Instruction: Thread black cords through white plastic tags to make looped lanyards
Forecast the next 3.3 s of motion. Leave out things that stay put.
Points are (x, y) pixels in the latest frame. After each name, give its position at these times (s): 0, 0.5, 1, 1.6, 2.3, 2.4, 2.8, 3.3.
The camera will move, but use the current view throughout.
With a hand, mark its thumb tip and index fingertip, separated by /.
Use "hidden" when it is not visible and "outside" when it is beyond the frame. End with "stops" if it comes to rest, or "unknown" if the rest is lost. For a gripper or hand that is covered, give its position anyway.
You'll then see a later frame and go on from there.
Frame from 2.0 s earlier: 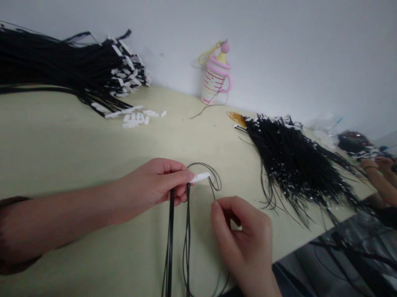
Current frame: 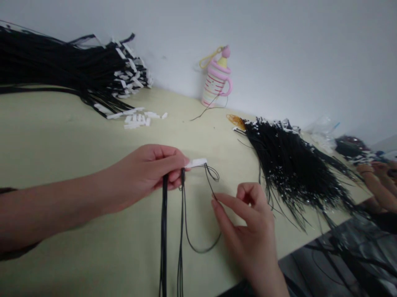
white plastic tag with black cords: (196, 163) (208, 208) (216, 246) (200, 186) stops
left hand: (192, 163)/(178, 181) (200, 205)/(185, 221) (191, 233)/(181, 247) (196, 186)/(187, 198) stops
right hand: (221, 203)/(212, 199) (243, 189)/(242, 192) (220, 215)/(208, 213) (192, 224)/(194, 221) (185, 227)/(183, 243) (187, 227)/(184, 237) (180, 233)/(178, 241) (180, 233)/(179, 238)

